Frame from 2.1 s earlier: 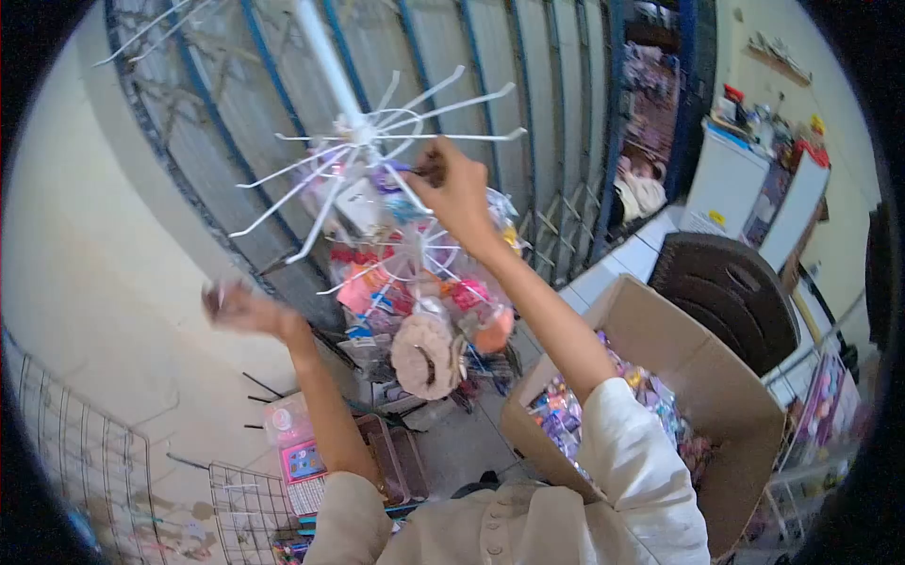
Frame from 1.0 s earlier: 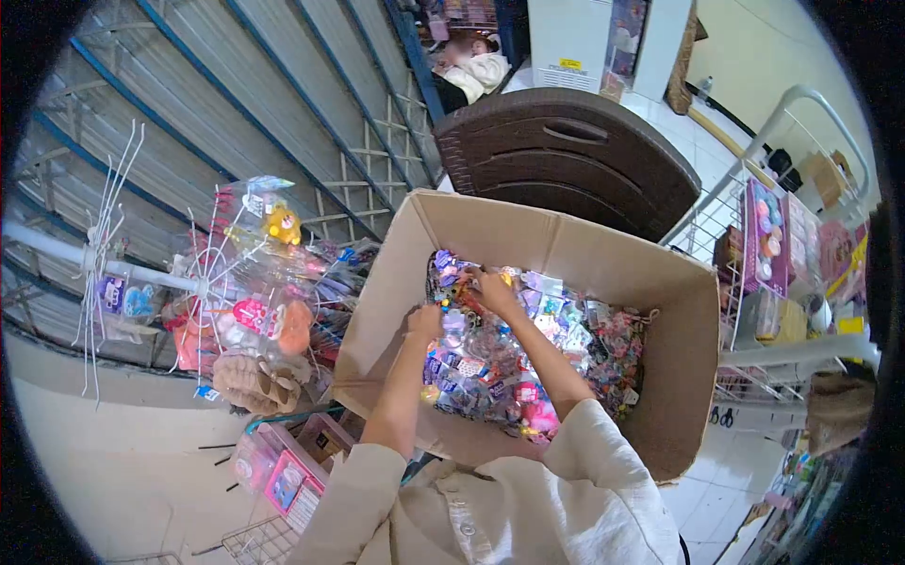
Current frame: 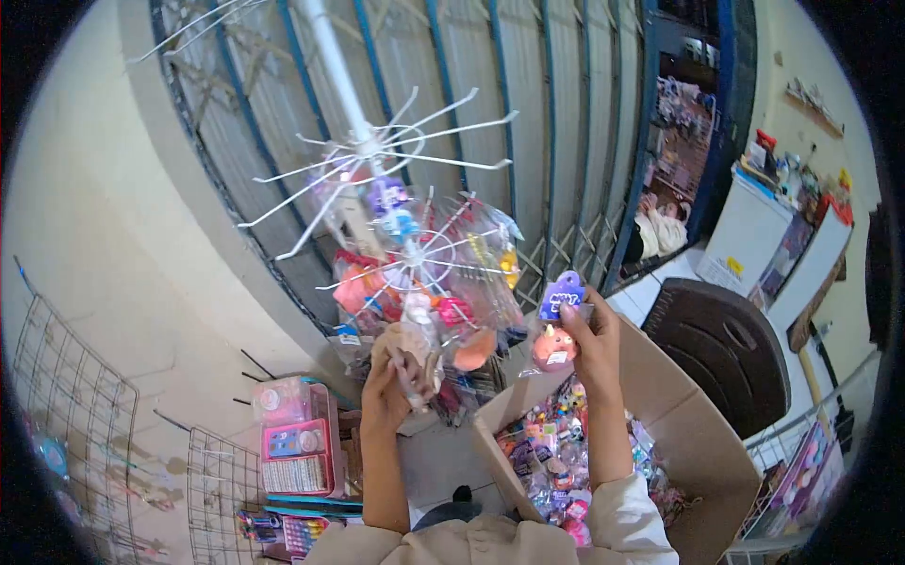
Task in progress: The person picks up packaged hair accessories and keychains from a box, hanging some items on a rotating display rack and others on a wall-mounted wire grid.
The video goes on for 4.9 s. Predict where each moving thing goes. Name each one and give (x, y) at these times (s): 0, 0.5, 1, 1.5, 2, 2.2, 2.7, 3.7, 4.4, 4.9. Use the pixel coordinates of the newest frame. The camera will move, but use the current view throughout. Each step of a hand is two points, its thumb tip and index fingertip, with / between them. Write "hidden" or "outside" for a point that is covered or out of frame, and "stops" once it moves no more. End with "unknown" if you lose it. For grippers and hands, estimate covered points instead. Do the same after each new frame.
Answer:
white rotating display rack tier: (371, 145) (371, 145) (355, 148) (348, 151) (348, 151) (348, 151) (348, 151) (348, 151) (362, 147) (357, 149)
peach pompom packet with purple tag: (557, 328) (464, 308) (474, 339) (475, 368) (464, 273) (481, 264) (475, 266) (467, 180) stops
clear accessory packet with purple tag: (407, 374) (231, 243) (255, 268) (350, 356) (292, 298) (299, 295) (320, 355) (370, 380) (436, 348) (382, 300)
left hand: (390, 363)/(400, 350) (211, 243)/(217, 229) (237, 253)/(242, 217) (320, 352)/(333, 316) (267, 292)/(280, 250) (271, 290)/(283, 248) (301, 342)/(308, 328) (371, 363)/(387, 376) (226, 258)/(259, 218) (286, 303)/(368, 215)
right hand: (563, 306)/(562, 298) (434, 284)/(438, 286) (436, 323)/(448, 323) (430, 360)/(453, 350) (434, 255)/(442, 261) (454, 242)/(461, 247) (443, 246)/(442, 244) (404, 351)/(410, 310) (434, 349)/(433, 331) (382, 289)/(382, 284)

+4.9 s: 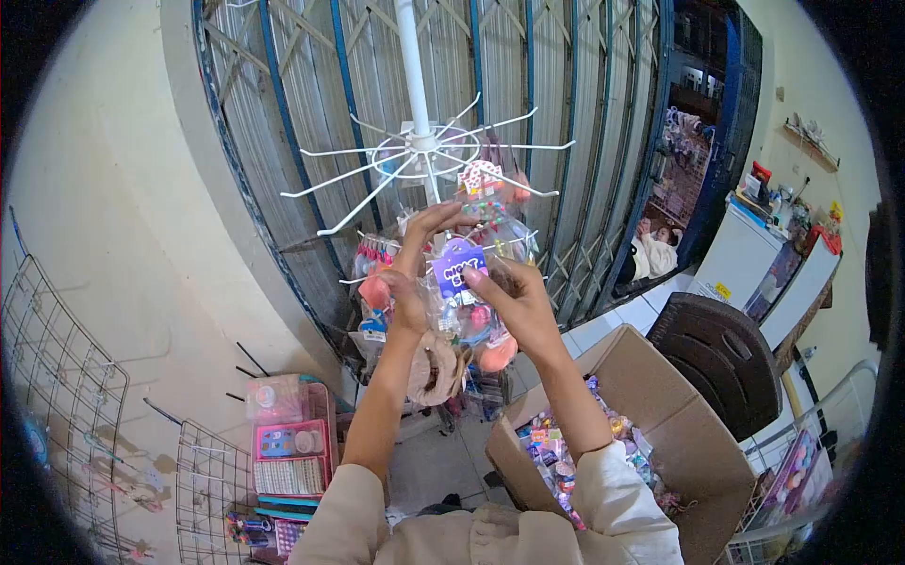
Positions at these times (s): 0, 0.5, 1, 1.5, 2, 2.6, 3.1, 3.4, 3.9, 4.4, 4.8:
clear accessory packet with purple tag: (461, 288) (446, 262) (433, 210) stops
pink and yellow pompom packet with purple tag: hidden hidden hidden hidden (592, 389) (608, 386) (619, 362) (535, 364) (426, 350) (465, 287) (321, 274)
yellow pompom packet with strawberry tag: hidden hidden hidden hidden hidden hidden hidden hidden (625, 419) (637, 389) (616, 336)
left hand: (382, 280)/(451, 204) (352, 289)/(394, 224) (442, 360)/(444, 331) (582, 418)/(579, 411) (581, 403)/(581, 381) (603, 383)/(602, 378) (606, 351)/(601, 347) (494, 339)/(498, 345) (389, 329)/(392, 337) (431, 258)/(433, 265) (270, 255)/(280, 219)
right hand: (468, 276)/(460, 273) (453, 250)/(456, 251) (508, 293)/(518, 298) (609, 450)/(609, 446) (582, 469)/(586, 459) (608, 424)/(623, 417) (630, 420)/(641, 411) (626, 427)/(629, 412) (622, 415)/(627, 408) (635, 396)/(651, 393) (622, 346)/(626, 333)

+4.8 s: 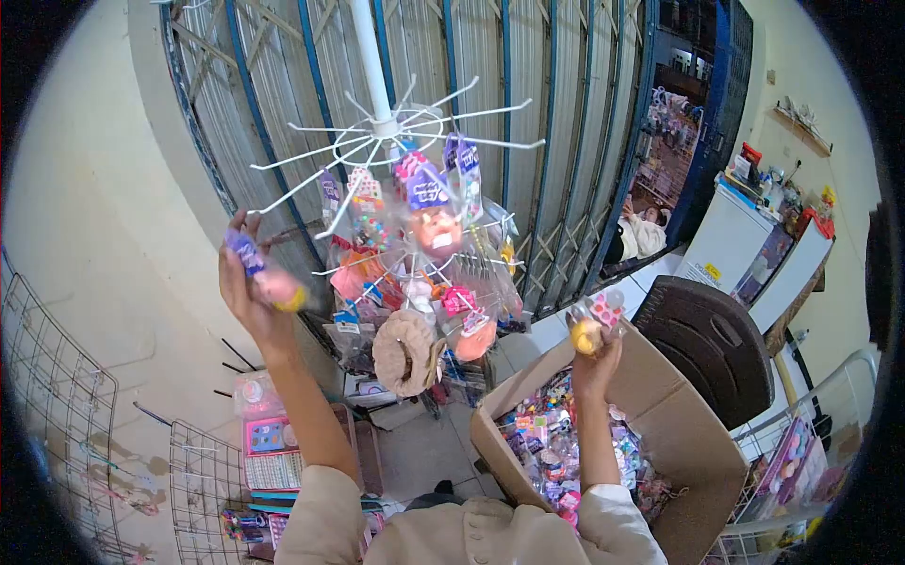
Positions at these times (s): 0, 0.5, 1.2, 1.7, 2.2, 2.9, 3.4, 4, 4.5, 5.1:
pink and yellow pompom packet with purple tag: (266, 274) (348, 284) (350, 274) (358, 262) hidden hidden (370, 246) stops
yellow pompom packet with strawberry tag: (595, 323) (446, 288) (408, 279) (353, 240) (363, 236) (367, 218) (361, 268) stops
red cord strap with blue charm: hidden hidden hidden hidden hidden hidden hidden hidden (573, 387) (630, 384)
dark brown cord strap with charm: hidden hidden hidden hidden hidden hidden hidden hidden (584, 370) (569, 352)
left hand: (225, 256)/(236, 218) (309, 254)/(322, 229) (328, 245)/(332, 255) (347, 233)/(345, 232) (303, 260)/(300, 249) (438, 287)/(436, 271) (599, 382)/(608, 367) (574, 382)/(570, 372) (583, 376)/(580, 366) (584, 354)/(580, 346)
right hand: (602, 333)/(607, 320) (459, 301)/(461, 289) (410, 305)/(392, 299) (361, 270)/(337, 254) (363, 275)/(347, 249) (402, 317)/(415, 276) (675, 426)/(683, 409) (667, 453)/(666, 447) (576, 394)/(574, 394) (640, 372)/(640, 368)

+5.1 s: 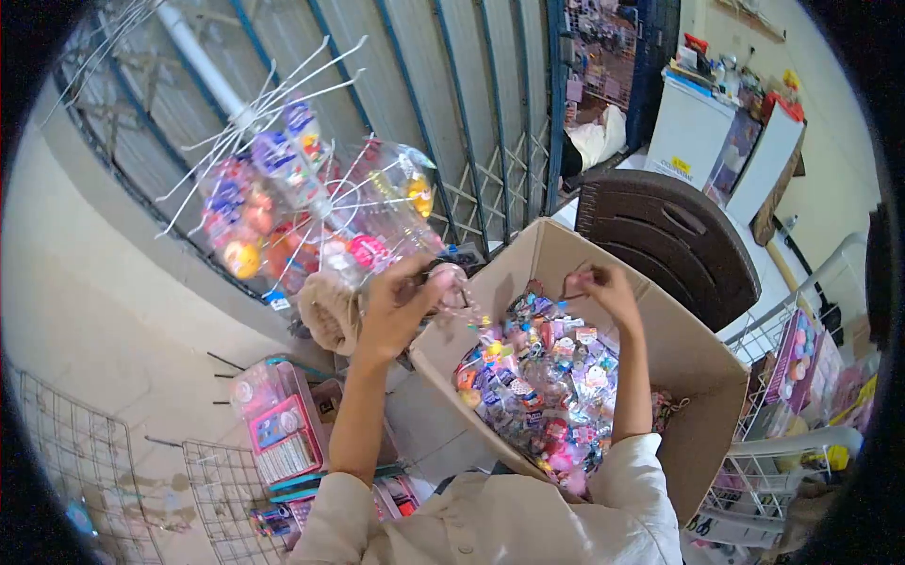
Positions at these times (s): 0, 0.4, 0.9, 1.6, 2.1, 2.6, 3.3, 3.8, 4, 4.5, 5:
red cord strap with blue charm: (563, 297) (485, 299) (152, 527) outside outside outside stops
pink cord strap with yellow charm: (452, 290) (180, 476) outside hidden outside outside outside outside hidden outside outside
dark brown cord strap with charm: (431, 275) (201, 432) outside outside outside outside outside outside outside outside outside
left hand: (446, 275)/(448, 267) (194, 458)/(205, 417) outside outside outside outside outside outside outside outside outside
right hand: (573, 281)/(575, 277) (510, 311)/(484, 250) (141, 531)/(132, 503) unknown

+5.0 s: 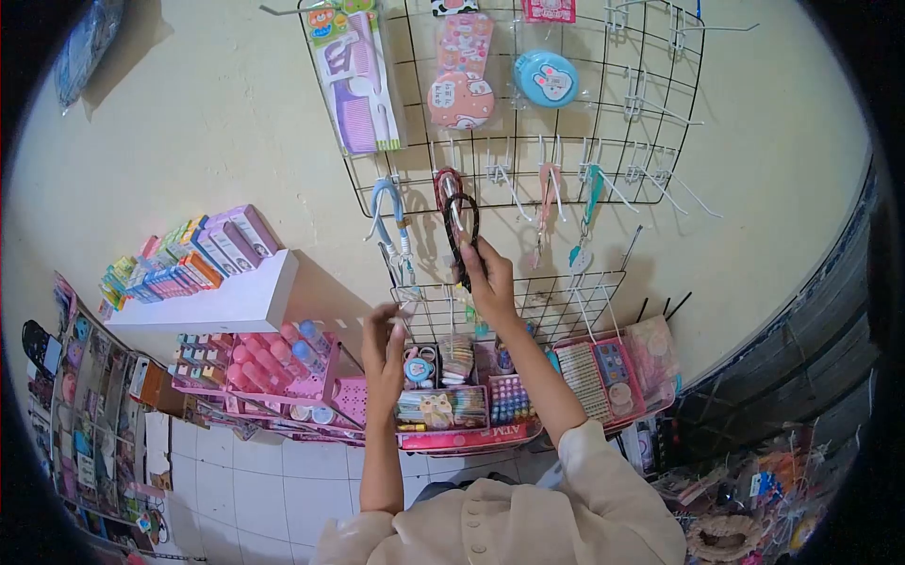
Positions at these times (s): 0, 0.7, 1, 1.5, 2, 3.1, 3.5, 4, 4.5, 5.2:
dark brown cord strap with charm: (462, 237) (451, 217) stops
coral strap keychain with charm: hidden hidden hidden hidden hidden hidden hidden (718, 563) (647, 384) (557, 249)
packaged pink comb set: hidden hidden hidden hidden hidden hidden hidden (562, 533) (437, 428) (401, 433)
left hand: (401, 326)/(396, 307) (402, 352)/(405, 343) (487, 360)/(489, 360) (661, 563)/(660, 561) outside unknown
right hand: (463, 248)/(460, 252) (493, 274)/(501, 261) (603, 398)/(610, 384) unknown

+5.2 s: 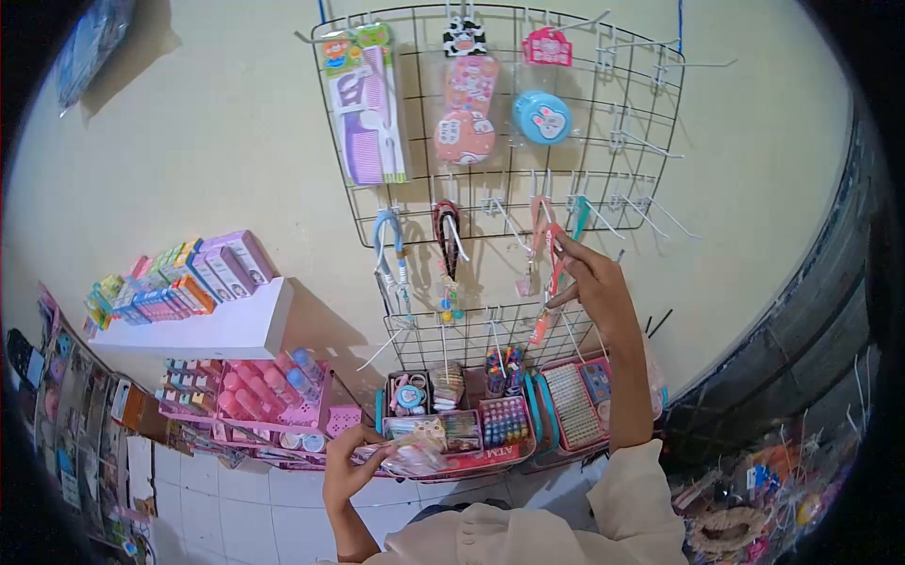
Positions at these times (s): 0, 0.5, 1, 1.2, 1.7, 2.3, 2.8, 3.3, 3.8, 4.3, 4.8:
coral strap keychain with charm: (553, 275) (537, 239) (536, 239) (536, 239) (536, 239) (536, 239) (536, 239) (536, 239) (536, 239) (536, 239) hidden
packaged pink comb set: (409, 455) (400, 461) (421, 414) (436, 395) (330, 155) (330, 132) (343, 147) (347, 152) (358, 108) (358, 108) hidden
left hand: (387, 449)/(380, 444) (380, 455)/(373, 451) (392, 400)/(384, 398) (408, 373)/(398, 367) (284, 84)/(253, 50) (274, 65)/(263, 27) (300, 69)/(280, 31) (305, 92)/(274, 38) (328, 121)/(257, 97) (609, 377)/(602, 332) unknown
right hand: (570, 260)/(557, 238) (555, 213)/(540, 208) (532, 324)/(521, 309) (464, 389)/(470, 369) (344, 127)/(378, 147) (331, 97)/(351, 102) (337, 99)/(349, 92) (346, 110)/(369, 109) (383, 127)/(408, 98) (605, 544)/(619, 507) unknown

